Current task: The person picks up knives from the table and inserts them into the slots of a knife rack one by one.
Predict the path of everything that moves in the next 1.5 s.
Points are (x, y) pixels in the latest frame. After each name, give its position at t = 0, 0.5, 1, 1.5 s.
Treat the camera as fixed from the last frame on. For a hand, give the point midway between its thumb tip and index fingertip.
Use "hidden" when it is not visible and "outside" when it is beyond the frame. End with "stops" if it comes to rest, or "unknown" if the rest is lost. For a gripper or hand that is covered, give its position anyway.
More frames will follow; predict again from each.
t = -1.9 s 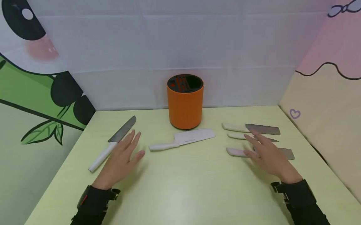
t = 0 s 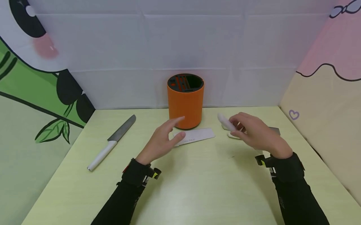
broad knife with pinkish-white handle: (238, 134) (207, 113) (193, 117) (192, 118)
left hand: (180, 126) (177, 122) (174, 120) (172, 117)
right hand: (224, 130) (198, 110) (186, 106) (184, 107)

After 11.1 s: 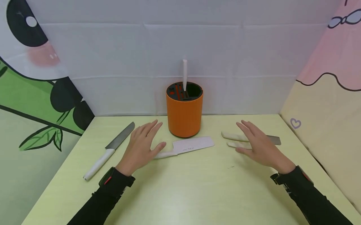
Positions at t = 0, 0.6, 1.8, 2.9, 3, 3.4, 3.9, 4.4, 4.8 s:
small white-handled paring knife: (251, 148) (251, 148) (252, 148) (225, 137) (220, 136) (199, 125) (188, 128) (189, 128) (194, 122)
left hand: (158, 134) (161, 143) (203, 154) (189, 135) (186, 132) (174, 121) (164, 115) (167, 111) (185, 97)
right hand: (231, 136) (238, 143) (233, 147) (212, 136) (207, 132) (191, 119) (182, 118) (183, 118) (187, 113)

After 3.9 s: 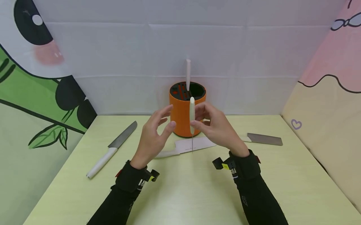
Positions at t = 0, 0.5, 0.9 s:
small white-handled paring knife: (192, 128) (193, 128) (198, 122)
left hand: (169, 115) (171, 111) (189, 98)
right hand: (186, 118) (187, 118) (191, 113)

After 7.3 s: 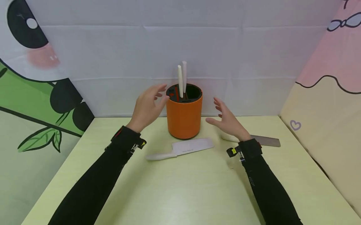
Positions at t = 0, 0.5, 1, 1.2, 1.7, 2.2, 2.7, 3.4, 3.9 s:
square-tipped knife with cream handle: (252, 139) (252, 139) (252, 139) (252, 139) (252, 139) (252, 139) (252, 139) (241, 139) (215, 128)
left hand: (162, 91) (156, 117) (155, 136) (158, 137) (179, 143) (200, 144) (208, 144) (202, 136) (185, 117)
right hand: (204, 109) (229, 121) (239, 136) (239, 138) (234, 138) (230, 138) (229, 140) (225, 135) (205, 120)

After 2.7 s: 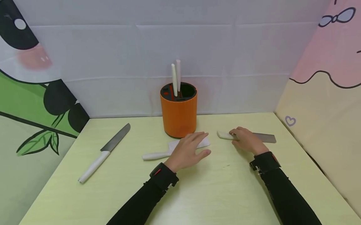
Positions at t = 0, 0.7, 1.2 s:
square-tipped knife with cream handle: (245, 136) (236, 136) (210, 126)
left hand: (203, 142) (197, 134) (180, 115)
right hand: (225, 138) (221, 133) (200, 118)

